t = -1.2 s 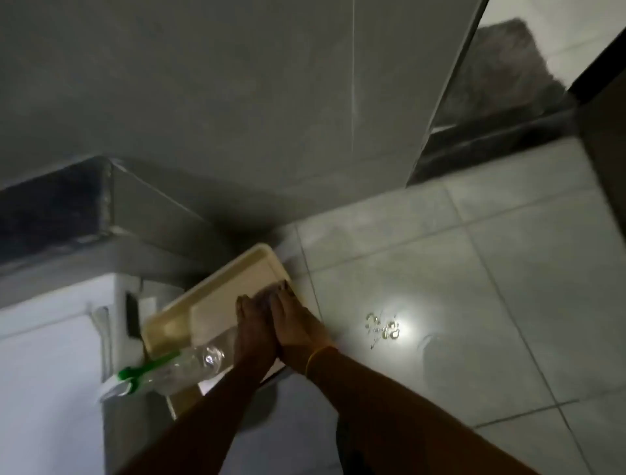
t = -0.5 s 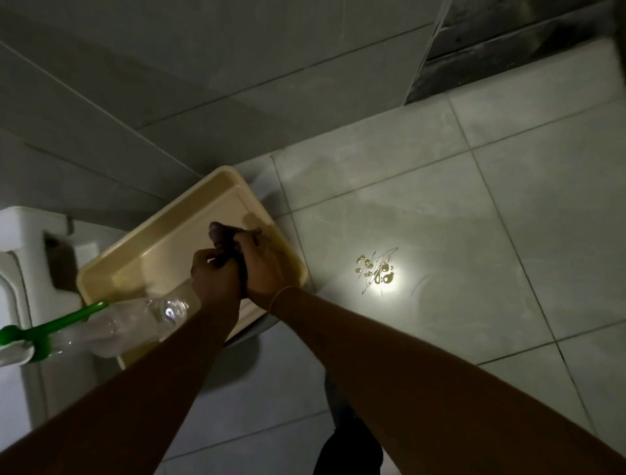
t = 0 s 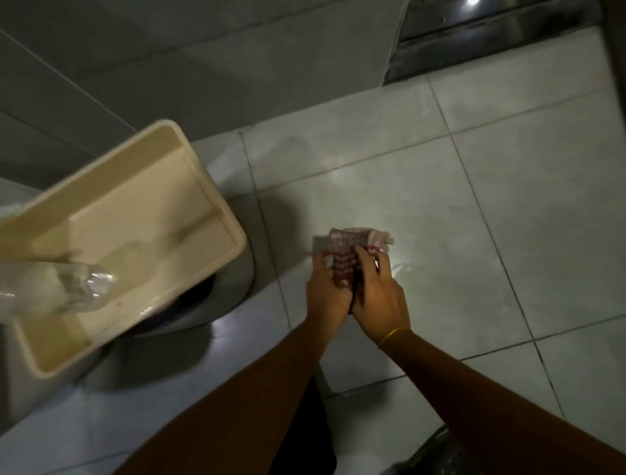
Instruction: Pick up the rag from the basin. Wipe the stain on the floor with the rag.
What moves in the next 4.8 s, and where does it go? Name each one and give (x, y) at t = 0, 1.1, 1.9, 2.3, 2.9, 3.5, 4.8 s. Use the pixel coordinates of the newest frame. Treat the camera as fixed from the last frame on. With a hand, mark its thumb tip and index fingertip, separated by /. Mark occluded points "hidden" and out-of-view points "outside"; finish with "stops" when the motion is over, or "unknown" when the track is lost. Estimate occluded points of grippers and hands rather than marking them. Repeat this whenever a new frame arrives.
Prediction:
red checked rag: (354, 253) (354, 280) (352, 280) (368, 232) (396, 245) (388, 276) (364, 312)
left hand: (353, 268)/(340, 250) (327, 296)/(310, 274) (325, 299)/(310, 275) (328, 296)/(309, 275) stops
right hand: (351, 287)/(359, 248) (344, 301)/(357, 273) (341, 301)/(357, 276) (345, 249)/(365, 228) (374, 259)/(393, 239) (379, 294)/(386, 266) (363, 334)/(361, 305)

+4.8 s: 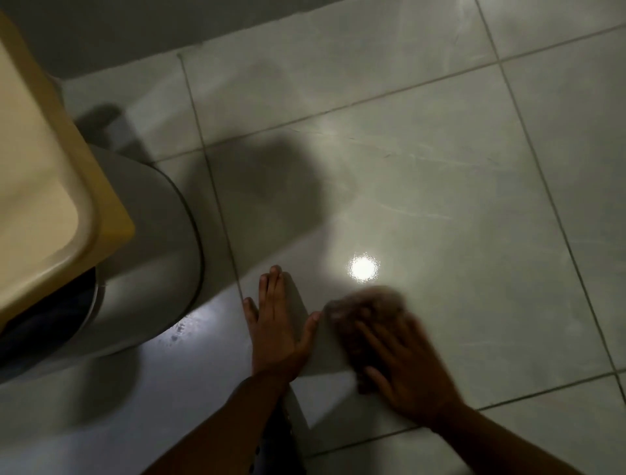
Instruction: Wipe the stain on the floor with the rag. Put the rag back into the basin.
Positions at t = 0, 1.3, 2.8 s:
red checked rag: (366, 328) (334, 263) outside
left hand: (316, 308)/(279, 270) (317, 308)/(280, 271) outside
right hand: (365, 363)/(361, 318) (326, 300)/(333, 256) outside

